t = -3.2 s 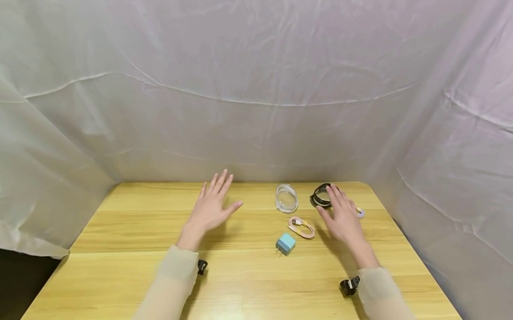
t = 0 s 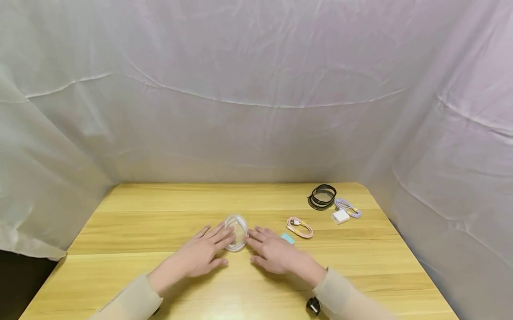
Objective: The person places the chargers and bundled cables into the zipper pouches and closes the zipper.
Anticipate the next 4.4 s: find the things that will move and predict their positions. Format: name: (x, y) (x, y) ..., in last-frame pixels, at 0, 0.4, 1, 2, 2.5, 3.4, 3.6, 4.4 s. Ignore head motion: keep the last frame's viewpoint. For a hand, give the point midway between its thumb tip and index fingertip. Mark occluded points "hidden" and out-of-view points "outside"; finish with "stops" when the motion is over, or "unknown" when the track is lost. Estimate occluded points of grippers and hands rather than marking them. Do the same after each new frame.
clear round zipper pouch with white trim: (235, 233) (224, 246) stops
left hand: (233, 248) (222, 263) (224, 249) (228, 243) (228, 242) (225, 240) stops
right hand: (248, 247) (238, 262) (238, 262) (245, 242) (265, 226) (302, 224) stops

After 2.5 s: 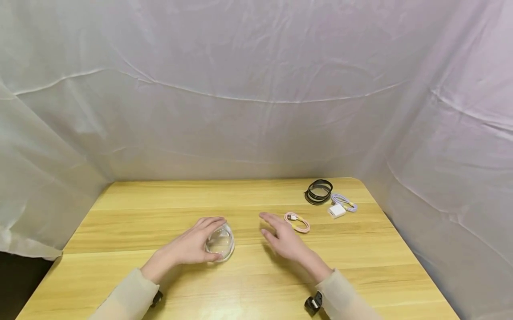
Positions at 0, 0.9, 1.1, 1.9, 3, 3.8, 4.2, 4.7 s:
right hand: (262, 222) (299, 219) (299, 220) (298, 220) (297, 221) (299, 219) (302, 218) (298, 211)

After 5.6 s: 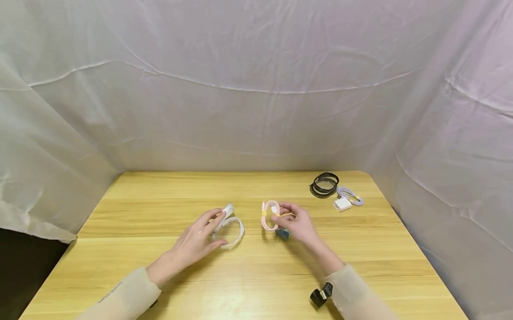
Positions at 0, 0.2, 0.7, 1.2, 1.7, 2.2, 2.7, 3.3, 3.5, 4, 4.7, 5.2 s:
coiled pink cable: (270, 216) (265, 216) (252, 219) (240, 221) (236, 225) (237, 228) (235, 230) stops
left hand: (228, 228) (228, 228) (228, 228) (229, 228) (230, 228) (229, 228) (229, 227) (229, 225) (229, 225) (229, 225) (228, 220) (222, 216)
right hand: (276, 212) (271, 213) (258, 215) (247, 217) (242, 219) (242, 219) (240, 221) (240, 224) (241, 224) (241, 226) stops

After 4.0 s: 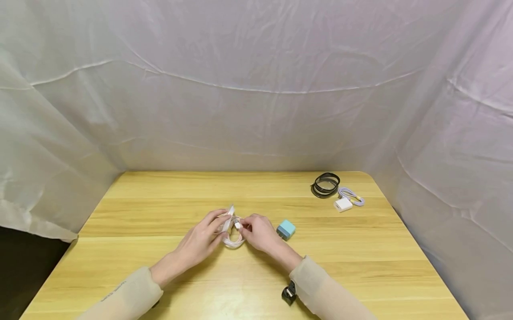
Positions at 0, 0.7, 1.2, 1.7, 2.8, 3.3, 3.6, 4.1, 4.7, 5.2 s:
blue wall charger: (286, 229) (286, 229) (286, 229) (286, 229) (286, 229) (285, 229) (285, 230) (284, 231) (275, 225) (267, 221)
left hand: (230, 225) (229, 220) (223, 216) (227, 221) (228, 222) stops
right hand: (242, 226) (241, 229) (241, 228) (242, 227) (288, 219) (287, 229) (288, 230) (288, 231) (281, 226) (272, 222)

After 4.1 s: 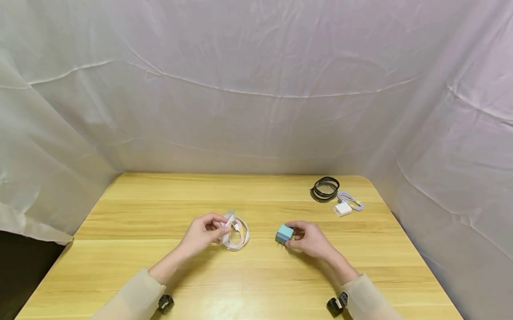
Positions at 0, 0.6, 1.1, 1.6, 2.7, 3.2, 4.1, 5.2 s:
blue wall charger: (285, 235) (276, 229) (268, 225) (258, 226) (242, 227) (237, 229) stops
right hand: (288, 235) (281, 229) (272, 226) (263, 228) (246, 228) (240, 230) (239, 229) (246, 225)

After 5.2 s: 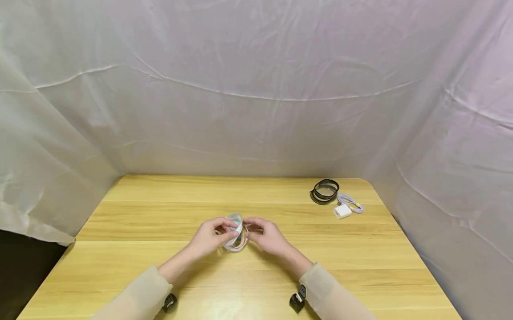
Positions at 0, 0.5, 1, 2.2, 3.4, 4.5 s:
coiled pink cable: (238, 241) (239, 240) (237, 241) (237, 239) (242, 231) (243, 231)
right hand: (245, 227) (247, 224) (243, 225) (251, 244) (245, 246) (250, 244)

